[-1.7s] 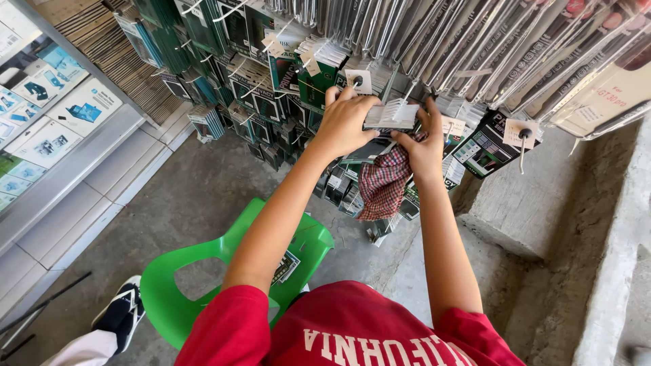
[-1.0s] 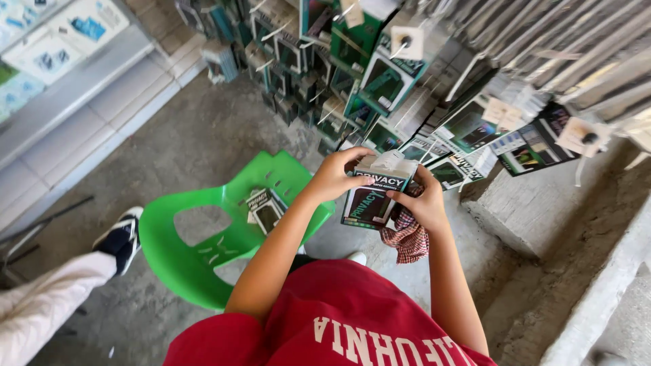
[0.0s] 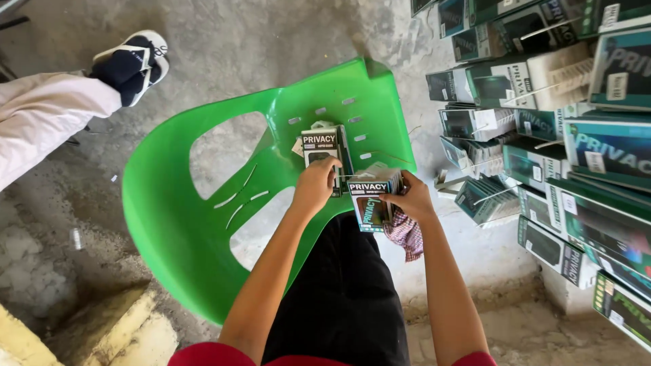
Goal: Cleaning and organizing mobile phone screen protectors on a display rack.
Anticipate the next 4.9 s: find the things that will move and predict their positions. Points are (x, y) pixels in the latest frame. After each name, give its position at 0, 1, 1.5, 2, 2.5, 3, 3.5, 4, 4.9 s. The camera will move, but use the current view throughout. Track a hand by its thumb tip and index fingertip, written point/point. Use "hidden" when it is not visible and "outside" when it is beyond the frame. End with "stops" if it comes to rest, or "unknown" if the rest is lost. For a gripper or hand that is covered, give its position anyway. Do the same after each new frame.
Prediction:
red checkered cloth: (406, 234) (386, 198) (386, 200) (372, 219) (354, 246) outside outside outside hidden
stack of teal privacy screen protector packs: (372, 201) (364, 176) (366, 177) (364, 168) stops
privacy screen protector pack: (321, 158) (321, 158) (321, 158) (309, 168) (330, 203) outside hidden hidden hidden
left hand: (332, 177)/(340, 167) (355, 143)/(354, 136) (297, 131)/(296, 122) (313, 179)/(296, 173) (330, 207)/(331, 202) (407, 325)/(420, 326) outside outside outside
right hand: (381, 198)/(393, 176) (370, 161)/(387, 137) (374, 162)/(389, 142) (322, 179)/(330, 163) (357, 207)/(357, 182) outside outside unknown

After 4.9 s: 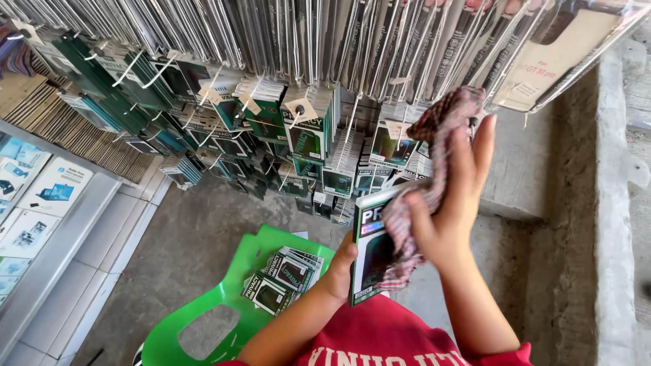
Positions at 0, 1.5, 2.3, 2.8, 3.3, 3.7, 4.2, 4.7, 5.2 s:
red checkered cloth: (427, 178) (419, 226) (467, 185) (377, 216) (395, 189) (368, 214) (435, 217) (419, 222) (394, 245)
privacy screen protector pack: (376, 244) (375, 222) (373, 240) (350, 205) (349, 209) (371, 240) (381, 257) (389, 229) (356, 220)
left hand: (356, 245)/(388, 225) (346, 216)/(364, 189) (362, 226)/(385, 235) (349, 202)/(368, 188) (360, 234)/(364, 225) (370, 261)/(372, 248) (382, 272)/(384, 242) (379, 246)/(385, 229) (359, 216)/(317, 174)
right hand: (401, 196)/(458, 128) (400, 249)/(428, 199) (375, 230)/(388, 181) (327, 290)/(325, 250) (390, 225)/(383, 202) (411, 229)/(419, 204) (472, 233)/(475, 232) (411, 238)/(413, 233) (368, 223)/(388, 169)

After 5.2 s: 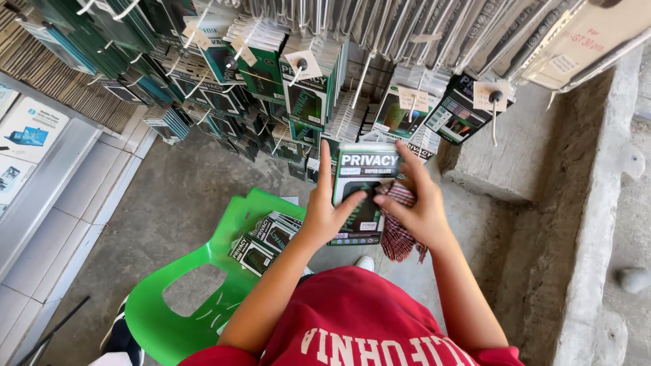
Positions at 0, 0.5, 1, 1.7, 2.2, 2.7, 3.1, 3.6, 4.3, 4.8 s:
red checkered cloth: (399, 224) (372, 191) (368, 189) (364, 169) (371, 159) (339, 185) (350, 270) (321, 271) (308, 277) (338, 258)
privacy screen protector pack: (363, 195) (344, 158) (356, 107) (370, 78) (374, 80) stops
privacy screen protector pack: (254, 257) (254, 257) (254, 257) (254, 257) (254, 257) (254, 257) (254, 257) (175, 235) (121, 224) (171, 238)
left hand: (363, 190)/(321, 140) (340, 143)/(328, 104) (339, 121)/(344, 89) (355, 85)/(368, 51) (360, 69)/(359, 44) (348, 156)/(352, 134) (312, 286)/(304, 286) (289, 279)/(280, 278) (260, 263)/(267, 265) (263, 226)/(296, 206)
right hand: (373, 198)/(401, 141) (357, 149)/(372, 115) (371, 132)/(382, 104) (379, 94)/(378, 54) (374, 76)/(378, 59) (344, 146)/(333, 132) (332, 249)/(326, 247) (294, 262)/(293, 253) (293, 260)/(293, 260) (340, 229)/(332, 213)

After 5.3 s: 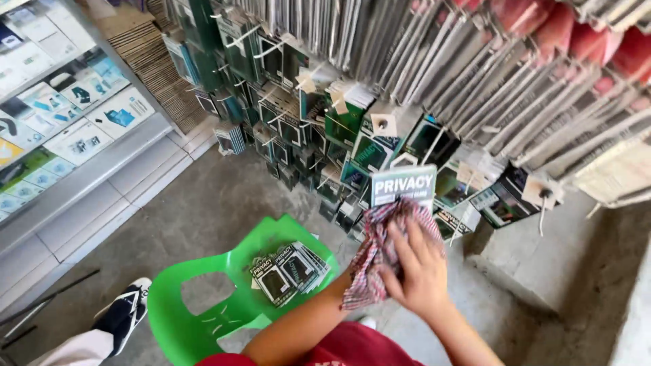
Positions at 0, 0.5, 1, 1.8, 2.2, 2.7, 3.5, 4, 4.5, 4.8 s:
red checkered cloth: (384, 249) (389, 234) (438, 216) (500, 291) (484, 279) (558, 285) (598, 275) (505, 286) (450, 197) (447, 193)
privacy screen protector pack: (402, 208) (427, 205) (466, 243) (545, 265) (588, 274) (593, 314) (559, 309) (495, 284) (413, 205) (411, 198)
left hand: (409, 250)/(431, 226) (405, 224)/(413, 231) (421, 225)/(431, 235) (449, 245)/(502, 259) (474, 269)/(528, 278) (517, 345)/(523, 302) (485, 314)/(477, 325) (444, 282)/(438, 235) (408, 191)/(403, 158) (407, 186)/(406, 157)
right hand: (380, 268)/(394, 229) (387, 260)/(392, 221) (396, 248)/(432, 191) (488, 314)/(490, 286) (461, 297)/(454, 269) (509, 311)/(571, 298) (559, 297)/(621, 288) (460, 296)/(529, 263) (431, 212)/(438, 187) (430, 211)/(437, 183)

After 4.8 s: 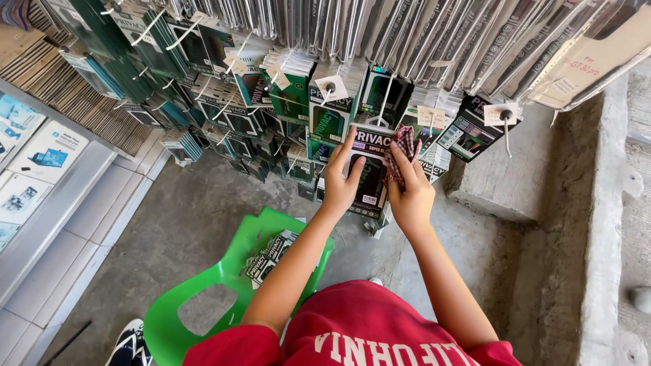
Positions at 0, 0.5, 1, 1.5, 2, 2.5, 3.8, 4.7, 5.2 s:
red checkered cloth: (403, 153) (410, 120) (373, 162) (426, 149) (423, 145) hidden (333, 299) (492, 258) (499, 205)
privacy screen protector pack: (368, 171) (377, 131) (385, 107) (388, 89) (389, 87) hidden hidden (402, 118) (402, 118)
privacy screen protector pack: (262, 268) (262, 268) (262, 268) (262, 268) (262, 268) hidden (299, 290) (411, 222) (455, 226)
left hand: (363, 156)/(355, 127) (365, 130)/(370, 96) (369, 122)/(386, 94) (377, 100)/(389, 78) (380, 98)/(390, 78) (359, 204)/(366, 183) (299, 294)/(295, 301) (396, 215)/(435, 207) (457, 196)/(460, 223)
right hand: (392, 173)/(391, 146) (395, 146)/(402, 116) (373, 146)/(382, 140) (386, 121)/(386, 89) (382, 110)/(389, 80) (367, 210)/(362, 188) (315, 286)/(318, 282) (511, 257)/(525, 228) (495, 220)/(526, 171)

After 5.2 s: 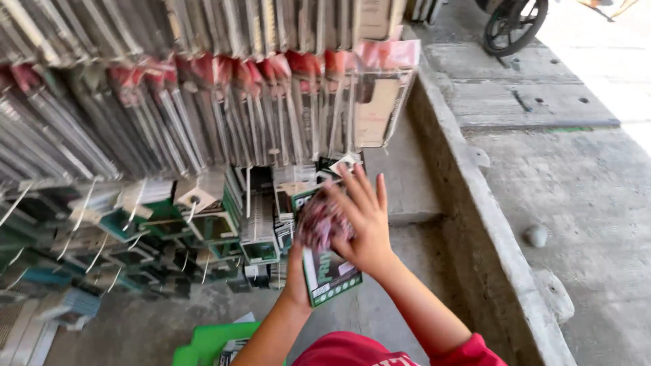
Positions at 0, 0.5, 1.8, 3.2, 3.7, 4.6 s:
red checkered cloth: (325, 219) (336, 184) (345, 238) (299, 253) (348, 275) (362, 254)
privacy screen protector pack: (328, 249) (343, 237) (347, 231) (303, 269) (309, 289) (337, 277)
left hand: (311, 225)/(332, 245) (311, 203)/(350, 195) (317, 227)/(359, 219) (293, 288)/(307, 251) (300, 298)/(293, 281) (327, 287)/(334, 260)
right hand: (331, 231)/(327, 185) (323, 213)/(325, 169) (348, 255)/(346, 223) (295, 261)/(296, 231) (335, 285)/(334, 258) (354, 253)/(349, 238)

